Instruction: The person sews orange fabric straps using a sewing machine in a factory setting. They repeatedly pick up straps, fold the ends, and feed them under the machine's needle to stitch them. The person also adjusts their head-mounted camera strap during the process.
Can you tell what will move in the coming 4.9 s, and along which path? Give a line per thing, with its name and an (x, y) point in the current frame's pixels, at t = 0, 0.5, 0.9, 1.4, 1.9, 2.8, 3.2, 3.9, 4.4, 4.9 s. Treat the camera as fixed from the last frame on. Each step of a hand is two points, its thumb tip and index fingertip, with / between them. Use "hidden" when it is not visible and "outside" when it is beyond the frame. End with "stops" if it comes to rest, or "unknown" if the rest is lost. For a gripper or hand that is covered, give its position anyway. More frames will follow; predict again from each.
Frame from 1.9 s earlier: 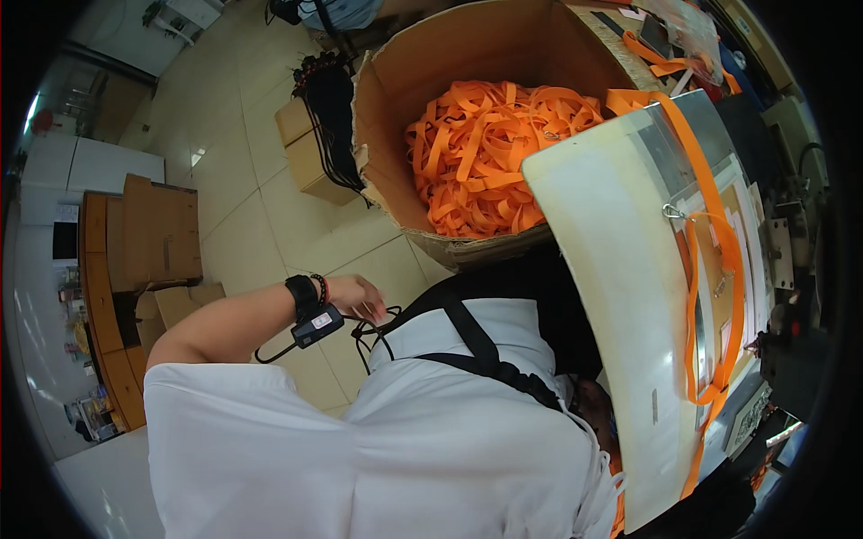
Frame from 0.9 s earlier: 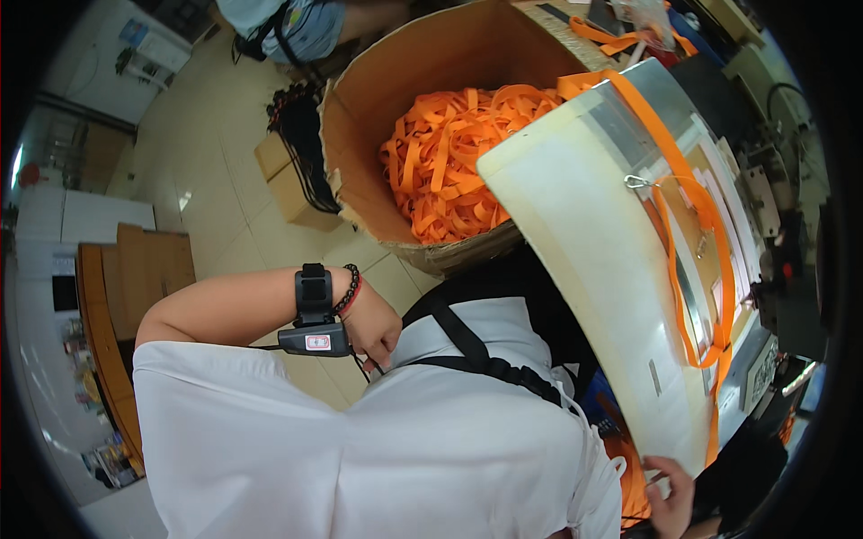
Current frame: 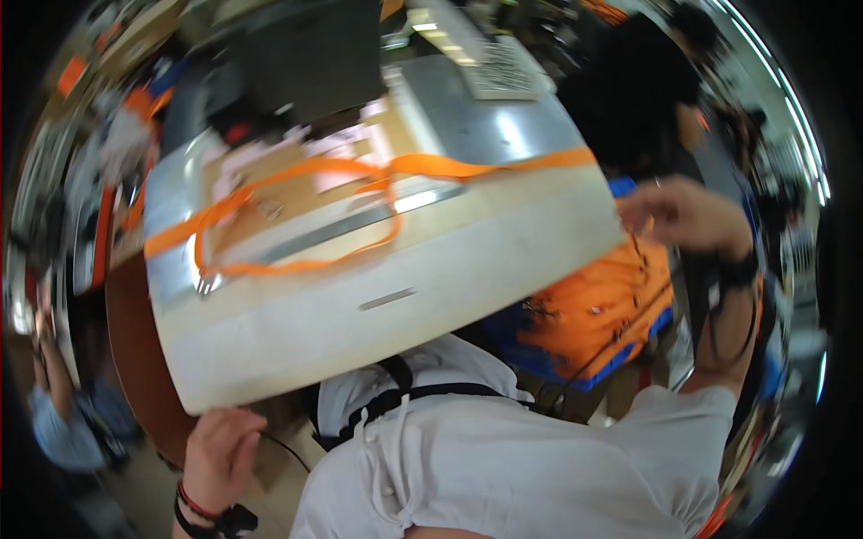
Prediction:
left hand: (253, 439)/(260, 427) (332, 393)/(333, 390) (441, 392)/(457, 388) (471, 383)/(494, 351) (493, 410)/(512, 399) (554, 388)/(573, 336) (568, 381)/(587, 339) (522, 409)/(528, 408) (550, 353)/(528, 371) (542, 358)/(537, 362)
right hand: (645, 239)/(622, 214) (736, 146)/(731, 153) (645, 164)/(628, 166) (539, 443)/(543, 429) (611, 303)/(607, 310) unknown

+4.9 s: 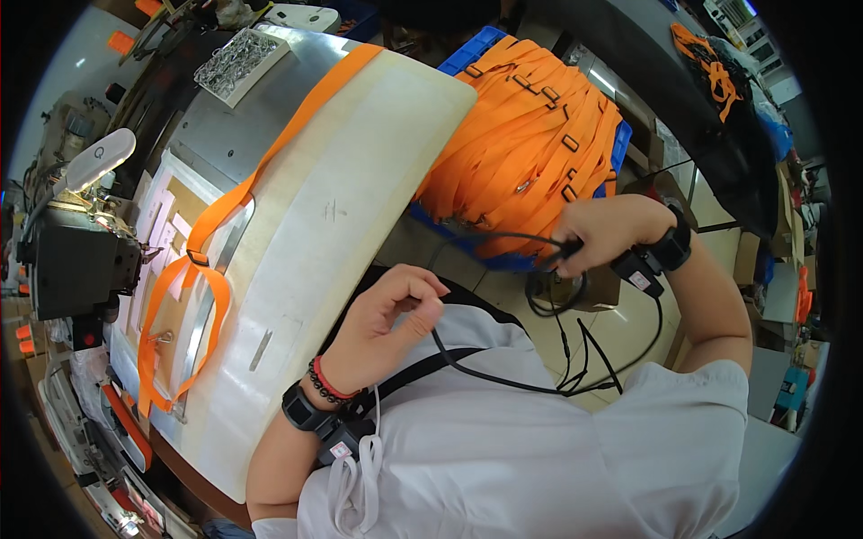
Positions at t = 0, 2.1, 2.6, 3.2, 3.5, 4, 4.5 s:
left hand: (437, 310)/(444, 312) (472, 362)/(473, 351) (474, 345)/(478, 337) (487, 331)/(491, 323) (484, 321)/(482, 321) (483, 340)/(487, 335) (470, 319)/(492, 309)
right hand: (560, 280)/(572, 273) (616, 298)/(611, 290) (536, 344)/(529, 342) (489, 349)/(488, 352) (474, 352)/(477, 345) (498, 346)/(515, 336) unknown

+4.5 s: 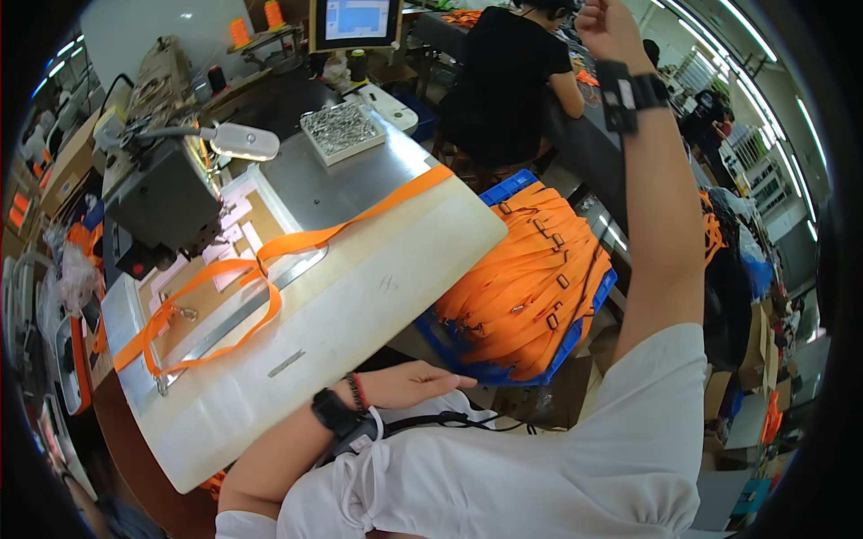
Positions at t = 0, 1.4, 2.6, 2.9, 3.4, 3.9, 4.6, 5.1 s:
orange strap with black buckle and metal hook: (262, 265) (240, 298) (251, 305) (257, 301) (253, 289) (261, 297) (265, 306) (258, 290)
left hand: (456, 386)/(472, 386) (224, 318)/(227, 295) (237, 321)/(239, 315) (244, 322)/(237, 316) (235, 305)/(244, 294) (249, 318)/(255, 313) (250, 336)/(256, 329) (243, 325)/(250, 310)
right hand: outside (237, 320)/(232, 299) (260, 336)/(245, 307) (256, 322)/(266, 298) (254, 308)/(254, 290) (262, 313)/(266, 299) (269, 324)/(279, 322) (260, 304)/(262, 297)

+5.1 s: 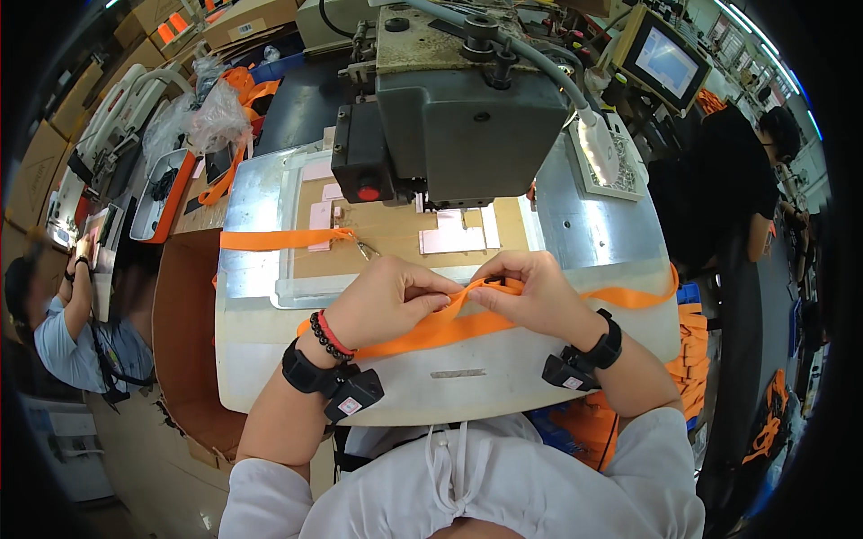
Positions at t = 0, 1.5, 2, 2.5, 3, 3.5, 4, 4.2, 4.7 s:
orange strap with black buckle and metal hook: (488, 284) (490, 278) (488, 285) (487, 289) (487, 265) (476, 226) (478, 233) (474, 223) (467, 216)
left hand: (442, 303)/(456, 290) (456, 288)/(462, 278) (456, 301)/(456, 291) (455, 307)/(457, 297) (460, 272)/(453, 267) (449, 227)/(442, 217) (454, 242)/(453, 229) (450, 233)/(446, 225) (422, 234)/(444, 222)
right hand: (476, 294)/(477, 285) (473, 291)/(473, 279) (471, 299)/(473, 287) (472, 302)/(474, 291) (477, 277)/(481, 259) (475, 235)/(473, 219) (480, 247)/(474, 232) (478, 239)/(473, 226) (474, 237)/(467, 222)

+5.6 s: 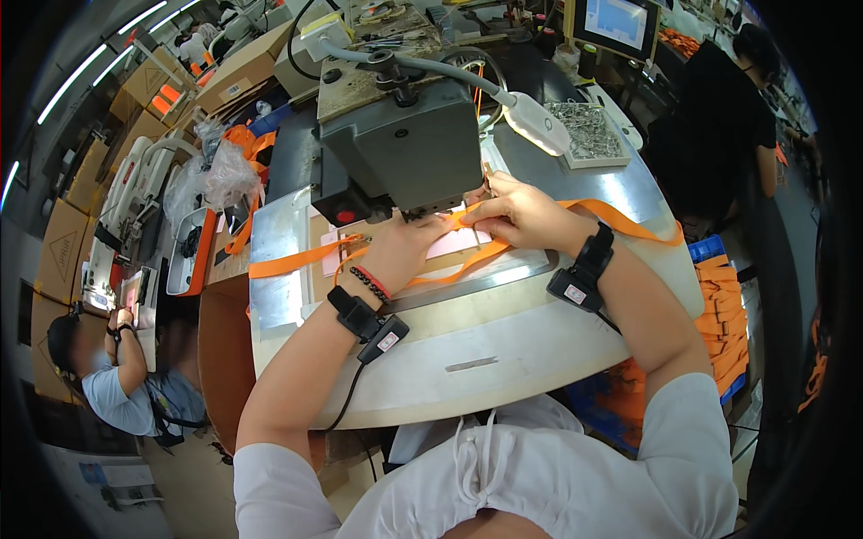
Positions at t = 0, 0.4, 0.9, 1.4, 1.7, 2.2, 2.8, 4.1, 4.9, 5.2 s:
left hand: (428, 241)/(448, 225) (419, 241)/(435, 227) (440, 262)/(454, 231) (449, 261)/(455, 228) (456, 264)/(457, 230) (456, 267)/(458, 229) (464, 264)/(461, 228) (423, 248)/(435, 237) (418, 250)/(431, 241) (415, 252)/(431, 240)
right hand: (483, 228)/(469, 223) (478, 231)/(463, 223) (480, 227)/(467, 215) (480, 225)/(475, 213) (478, 223)/(473, 207) (481, 218)/(476, 197) (481, 221)/(477, 203) (487, 231)/(469, 227) stops

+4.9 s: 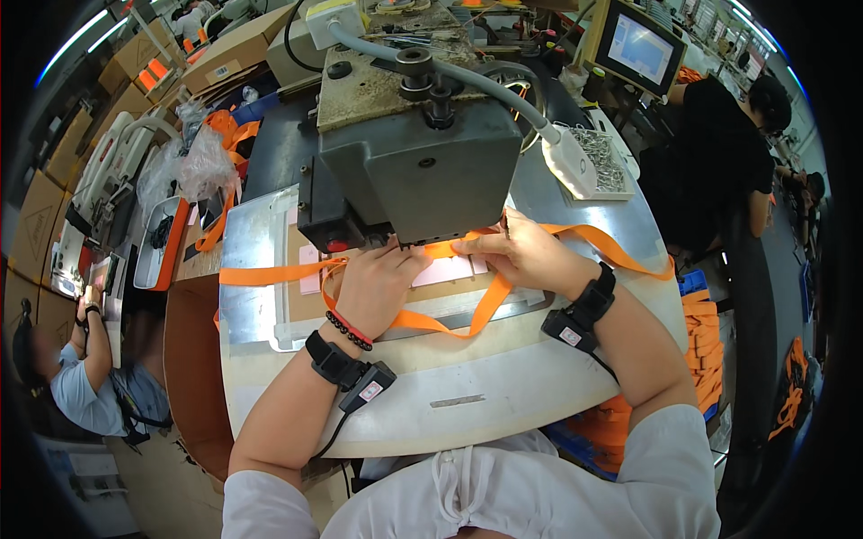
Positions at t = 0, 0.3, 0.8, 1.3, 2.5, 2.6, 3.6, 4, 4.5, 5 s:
orange strap with black buckle and metal hook: (460, 244) (461, 246) (461, 243) (462, 243) (463, 243) (464, 247) (463, 240) (453, 255) (427, 274) (349, 316)
orange strap with metal hook: (270, 275) (270, 275) (270, 275) (270, 275) (270, 275) (270, 275) hidden hidden (213, 266) hidden
left hand: (405, 271)/(421, 262) (402, 273)/(421, 262) (404, 270)/(420, 259) (408, 268)/(422, 260) (409, 268)/(423, 262) (409, 271)/(424, 264) (407, 262)/(423, 250) (413, 268)/(430, 254) (246, 289)/(257, 286) (142, 342)/(133, 331)
right hand: (484, 259)/(458, 250) (487, 260)/(462, 252) (480, 257)/(460, 249) (484, 256)/(462, 247) (482, 259)/(472, 248) (483, 263)/(474, 253) (474, 254)/(469, 237) (463, 275)/(458, 258) (477, 286)/(459, 273) (499, 286)/(478, 257)

